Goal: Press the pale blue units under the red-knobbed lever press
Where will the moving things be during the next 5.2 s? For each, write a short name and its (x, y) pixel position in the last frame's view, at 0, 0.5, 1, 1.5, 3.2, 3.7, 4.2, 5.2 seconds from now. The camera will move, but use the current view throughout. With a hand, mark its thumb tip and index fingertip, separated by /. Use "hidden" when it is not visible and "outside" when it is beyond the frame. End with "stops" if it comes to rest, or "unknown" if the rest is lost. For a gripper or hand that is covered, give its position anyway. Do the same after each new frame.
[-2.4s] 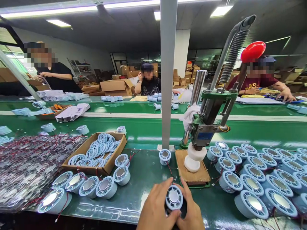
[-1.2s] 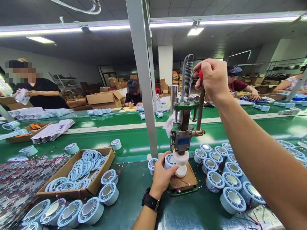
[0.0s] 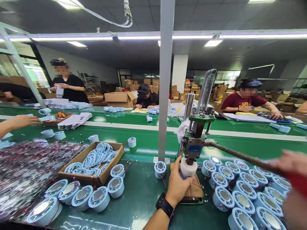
pale blue round unit: (185, 174) (160, 195) (166, 164) stops
pale blue round unit: (132, 142) (132, 142) (132, 142) (141, 145) (154, 196) (152, 200) (169, 202) (170, 201)
left hand: (191, 179)/(182, 156) (160, 196)/(158, 181) (142, 159)/(143, 150) (145, 145)/(143, 142) (143, 209)/(158, 188) (146, 223)/(150, 190) outside/(166, 189) (168, 219)/(167, 194)

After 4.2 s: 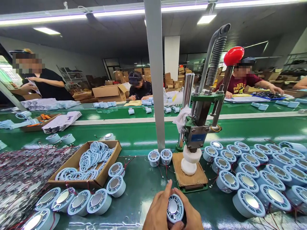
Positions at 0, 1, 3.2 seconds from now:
pale blue round unit: (175, 208) (173, 203) (143, 166)
left hand: (171, 227)/(169, 183) (173, 212)/(169, 187) (147, 170)/(139, 160)
right hand: (175, 213)/(173, 193) (230, 136)/(231, 98) (224, 54)/(223, 56)

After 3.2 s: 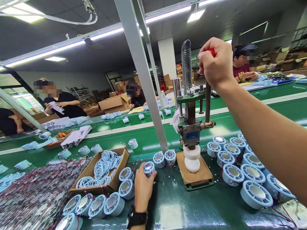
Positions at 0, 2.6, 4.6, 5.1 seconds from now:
red-knobbed press lever: (210, 54) (215, 55) hidden (204, 66)
pale blue round unit: (149, 169) (150, 162) stops
pale blue round unit: (133, 144) (169, 203) (191, 162) (191, 165)
left hand: (154, 172)/(145, 163) (163, 218)/(168, 191) (198, 167)/(185, 147) (198, 171)/(180, 149)
right hand: (201, 57)/(200, 60) (200, 214)/(189, 207) unknown

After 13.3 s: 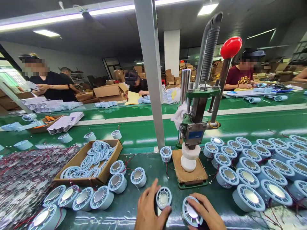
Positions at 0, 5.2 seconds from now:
pale blue round unit: (193, 211) (173, 210)
pale blue round unit: (164, 199) (157, 193)
left hand: (163, 207)/(157, 180) (175, 224)/(174, 196)
right hand: (193, 218)/(186, 198) (187, 228)/(175, 195)

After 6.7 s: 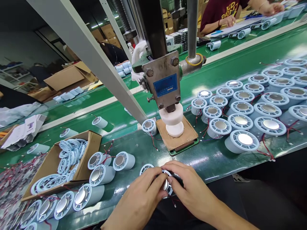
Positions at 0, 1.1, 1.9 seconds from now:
right hand: (170, 177)/(156, 173) (172, 176)/(158, 173) (176, 187)/(169, 190)

